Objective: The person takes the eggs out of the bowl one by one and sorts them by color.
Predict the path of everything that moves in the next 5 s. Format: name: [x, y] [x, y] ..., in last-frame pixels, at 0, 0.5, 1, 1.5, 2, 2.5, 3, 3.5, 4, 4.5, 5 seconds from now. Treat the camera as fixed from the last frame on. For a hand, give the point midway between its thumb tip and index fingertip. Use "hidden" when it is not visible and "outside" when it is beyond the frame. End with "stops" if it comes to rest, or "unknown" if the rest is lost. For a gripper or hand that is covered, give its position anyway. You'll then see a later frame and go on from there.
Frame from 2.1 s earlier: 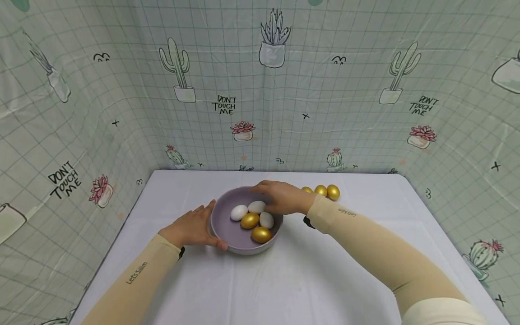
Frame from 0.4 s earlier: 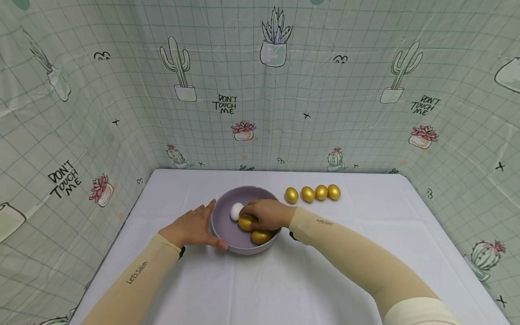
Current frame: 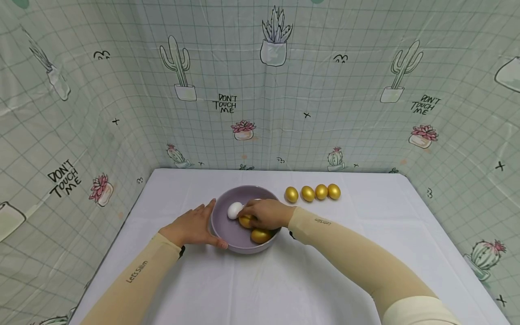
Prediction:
golden egg: [247, 221] [247, 220] [246, 219] [246, 218] [247, 212] [256, 198] [274, 186] [298, 179] [324, 178] [336, 180] [345, 184]
right hand: [246, 219] [247, 219] [247, 219] [246, 217] [249, 212] [257, 198] [274, 187] [298, 180] [323, 180] [336, 180] [344, 183]

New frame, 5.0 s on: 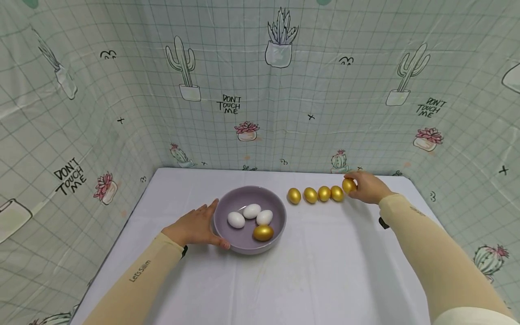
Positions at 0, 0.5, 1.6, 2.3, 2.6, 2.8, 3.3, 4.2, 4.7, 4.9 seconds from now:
right hand: [348, 185] [349, 190] [346, 193] [346, 183] [332, 178] [318, 178] [283, 194] [264, 223] [261, 227] [260, 228]

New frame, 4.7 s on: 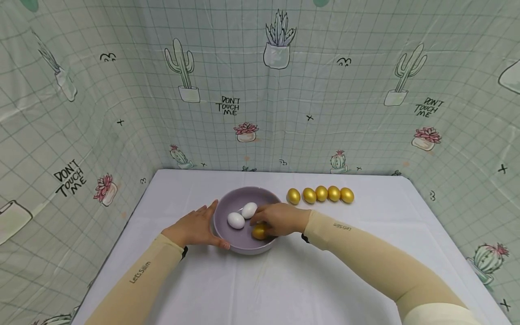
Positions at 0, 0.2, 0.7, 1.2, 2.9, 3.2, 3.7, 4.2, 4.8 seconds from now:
golden egg: [260, 231] [259, 231] [258, 231] [257, 231] [298, 187] [317, 183] [338, 182] [353, 185] [359, 191]
right hand: [260, 227] [259, 228] [257, 229] [257, 231] [298, 189] [317, 185] [337, 183] [351, 185] [358, 189]

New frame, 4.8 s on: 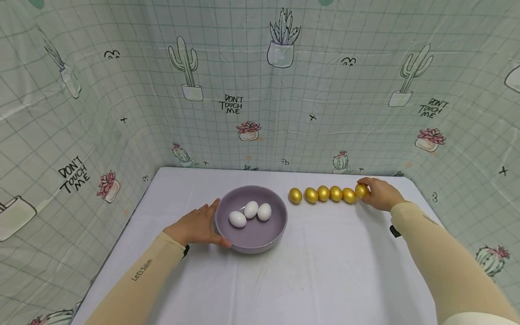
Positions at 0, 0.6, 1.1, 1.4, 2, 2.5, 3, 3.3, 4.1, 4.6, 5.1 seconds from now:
right hand: [360, 190] [361, 195] [359, 195] [360, 194] [357, 182] [326, 176] [289, 181] [272, 190] [261, 203] [261, 213] [262, 214]

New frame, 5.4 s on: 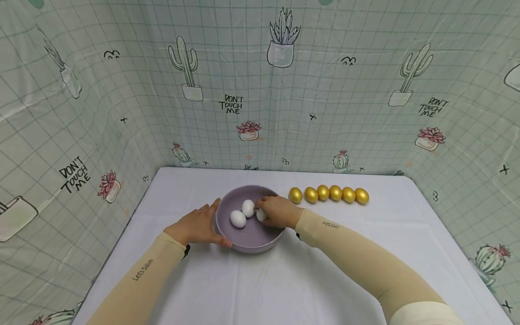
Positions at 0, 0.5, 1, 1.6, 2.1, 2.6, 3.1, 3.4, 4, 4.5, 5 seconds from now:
white egg: [262, 215] [261, 216] [264, 202] [289, 190] [303, 202] [301, 211] stops
right hand: [262, 215] [261, 215] [265, 202] [288, 190] [301, 202] [300, 210] [299, 214] [299, 214] [303, 212] [300, 199] [279, 194]

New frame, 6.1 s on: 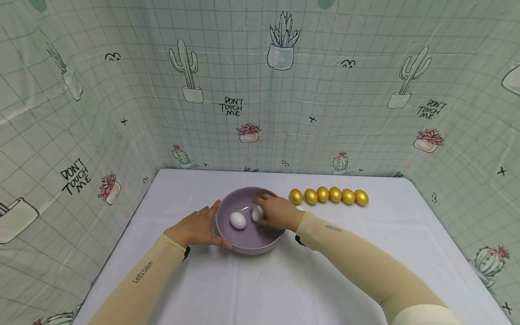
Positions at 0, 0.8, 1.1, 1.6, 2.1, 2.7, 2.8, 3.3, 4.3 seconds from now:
white egg: [258, 214] [256, 216] [256, 217] [256, 217] [256, 215] [269, 208] [273, 206] [295, 200] [316, 212]
right hand: [258, 210] [255, 216] [255, 216] [255, 216] [255, 215] [268, 207] [273, 206] [294, 200] [314, 212]

